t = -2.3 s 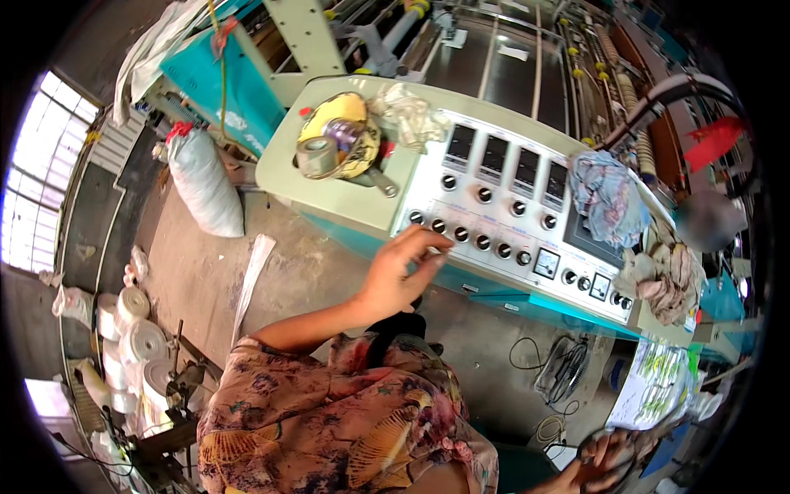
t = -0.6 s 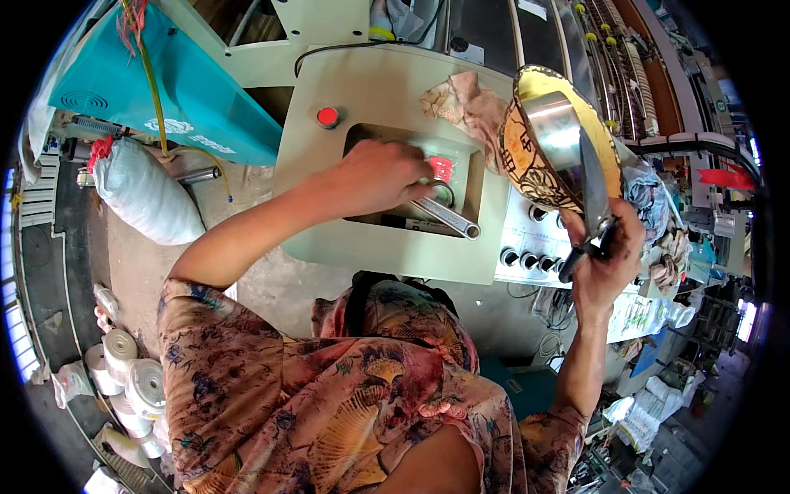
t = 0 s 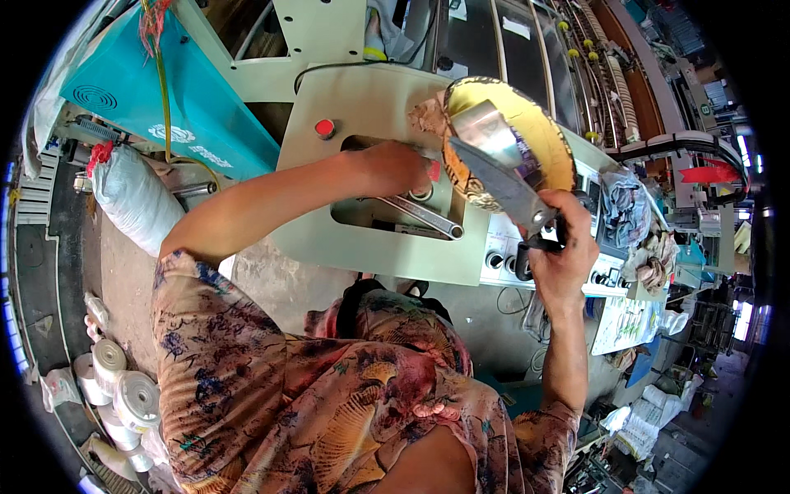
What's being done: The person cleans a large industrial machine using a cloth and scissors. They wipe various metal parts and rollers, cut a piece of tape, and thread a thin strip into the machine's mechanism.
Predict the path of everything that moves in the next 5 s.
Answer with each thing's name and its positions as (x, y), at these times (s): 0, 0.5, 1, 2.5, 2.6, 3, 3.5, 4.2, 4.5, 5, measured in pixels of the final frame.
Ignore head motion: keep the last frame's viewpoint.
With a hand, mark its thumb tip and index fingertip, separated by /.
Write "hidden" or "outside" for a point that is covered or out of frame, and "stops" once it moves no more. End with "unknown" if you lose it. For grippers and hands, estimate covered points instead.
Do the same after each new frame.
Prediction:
large black-handled scissors: (528, 210) (364, 218) (573, 316) (607, 440) (606, 440) (608, 439) (603, 443) (593, 481) outside outside
yellow patterned bowl with supplies: (506, 146) (532, 194) (624, 359) hidden hidden hidden hidden hidden hidden hidden
small gray tape roll: (420, 167) (528, 253) (605, 331) (626, 430) (626, 431) (626, 433) (626, 434) (627, 447) (609, 472) outside
left hand: (408, 184)/(409, 183) (118, 204)/(109, 163) (602, 343)/(597, 334) (625, 429)/(628, 427) (625, 429)/(628, 427) (627, 429)/(629, 430) (628, 431)/(630, 431) (628, 446)/(628, 446) (610, 470)/(610, 470) outside
right hand: (528, 224)/(540, 193) (420, 233)/(407, 205) (578, 344)/(593, 328) (623, 435)/(619, 444) (624, 434)/(620, 443) (623, 436)/(617, 446) (619, 440)/(612, 448) (606, 480)/(600, 487) outside outside

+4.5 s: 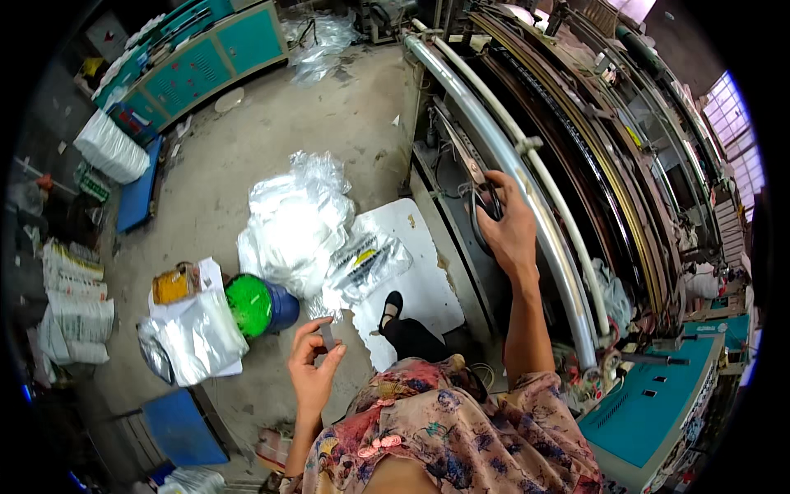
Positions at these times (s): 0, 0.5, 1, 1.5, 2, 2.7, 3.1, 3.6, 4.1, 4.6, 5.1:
large black-handled scissors: (476, 179) (450, 64) (439, 59) (440, 49) stops
small gray tape roll: (327, 336) (337, 166) (382, 73) (426, 48) (452, 54) (455, 73) stops
left hand: (340, 349)/(332, 347) (344, 178)/(337, 176) (381, 80)/(374, 76) (422, 57)/(422, 50) (445, 69)/(449, 58) (442, 87)/(450, 76) (439, 87)/(448, 76) (440, 86)/(448, 75) (447, 80)/(457, 75) (445, 78)/(466, 69) (444, 90)/(456, 79)
right hand: (477, 205)/(490, 173) (441, 70)/(461, 59) (432, 66)/(449, 53) (448, 55)/(459, 47) (454, 59)/(462, 48) (461, 81)/(469, 71) (469, 86)/(478, 73) (457, 76)/(467, 72) (465, 76)/(482, 67) (451, 76)/(476, 75) (456, 81)/(464, 78)

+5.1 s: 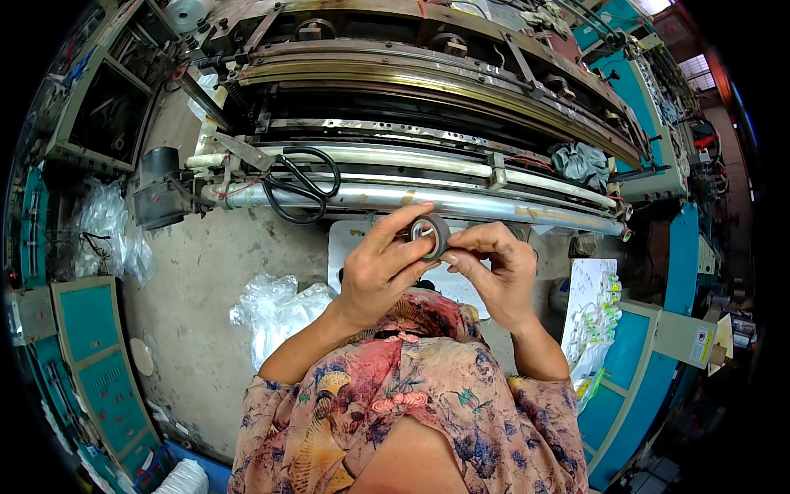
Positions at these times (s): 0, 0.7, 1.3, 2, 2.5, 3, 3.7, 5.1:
small gray tape roll: (428, 236) (426, 230) (438, 243) (442, 240) (444, 251) (426, 187) (220, 111) (202, 111)
left hand: (432, 264)/(431, 243) (435, 259)/(432, 240) (438, 273)/(440, 254) (441, 267)/(442, 249) (444, 278)/(450, 256) (436, 224)/(430, 182) (230, 124)/(221, 108) (202, 121)/(198, 107)
right hand: (448, 255)/(450, 241) (448, 253)/(465, 230) (459, 255)/(471, 244) (455, 267)/(470, 243) (467, 260)/(479, 251) (604, 211)/(612, 213) (643, 196)/(641, 196) (630, 172)/(627, 173)

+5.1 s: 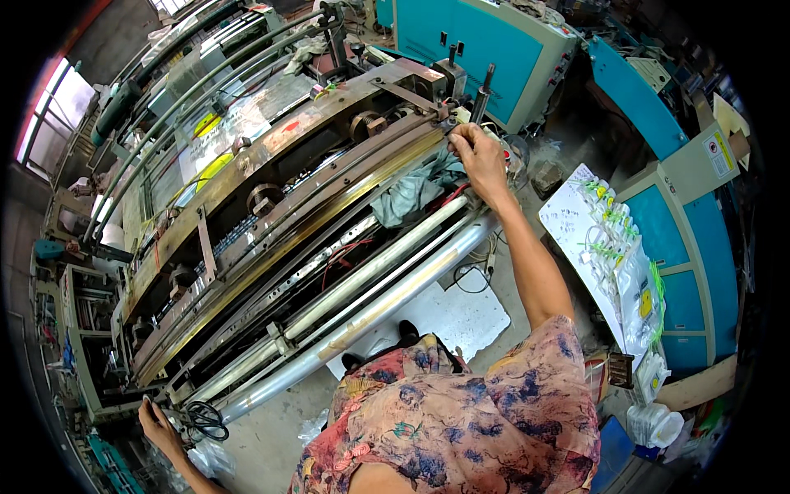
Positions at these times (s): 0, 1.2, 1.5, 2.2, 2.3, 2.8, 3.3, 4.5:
small gray tape roll: (147, 400) (147, 401) (144, 402) (148, 404) (148, 403) (137, 409) (126, 416) (97, 437)
left hand: (151, 406)/(144, 399) (151, 407)/(144, 401) (149, 407)/(142, 402) (152, 409)/(145, 403) (152, 407)/(146, 402) (147, 418)/(138, 413) (141, 420)/(129, 419) (105, 446)/(99, 438)
right hand: (453, 136)/(454, 138) (449, 136)/(447, 140) (448, 136)/(444, 143) (452, 135)/(450, 149) (451, 137)/(447, 148) (334, 303)/(333, 300) (158, 416)/(144, 404) (319, 277)/(322, 275)

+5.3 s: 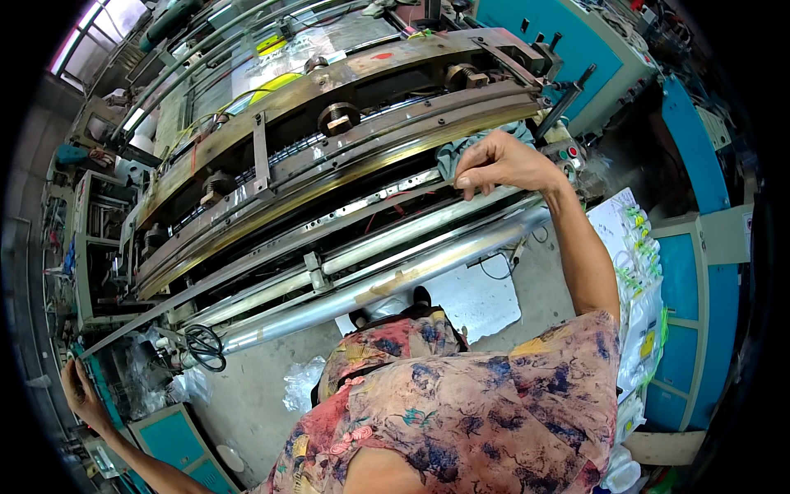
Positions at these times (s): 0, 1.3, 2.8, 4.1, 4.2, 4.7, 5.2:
small gray tape roll: (74, 353) (85, 346) (124, 342) (139, 332) stops
left hand: (76, 369)/(71, 358) (89, 352)/(86, 344) (124, 345)/(122, 342) (140, 335)/(139, 334) stops
right hand: (460, 183)/(458, 185) (541, 156)/(541, 157) (535, 140)/(530, 133) (544, 117)/(554, 110) (542, 115)/(551, 108) (541, 115)/(548, 107) (539, 115)/(545, 110)

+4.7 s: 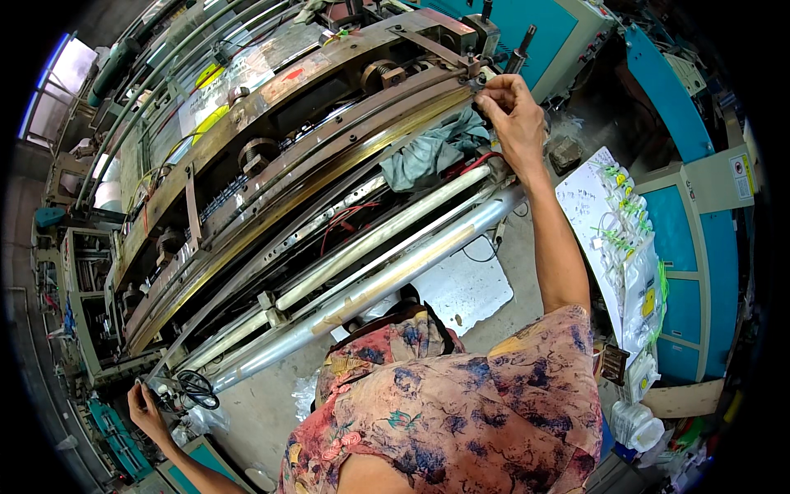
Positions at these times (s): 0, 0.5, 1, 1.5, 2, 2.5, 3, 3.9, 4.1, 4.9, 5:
gray-green cloth: (430, 152) (430, 152) (430, 152) (430, 152) (430, 152) (430, 152) (426, 158) (497, 117) (476, 118) (460, 120) (460, 119)
right hand: (481, 97)/(489, 86) (479, 97)/(486, 89) (478, 100)/(476, 93) (477, 103)/(475, 96) (475, 104)/(474, 97) (476, 103)/(472, 101) (474, 130)/(473, 123) (527, 120)/(539, 112) (474, 126)/(485, 109) (462, 125)/(463, 106) (463, 125)/(462, 108)

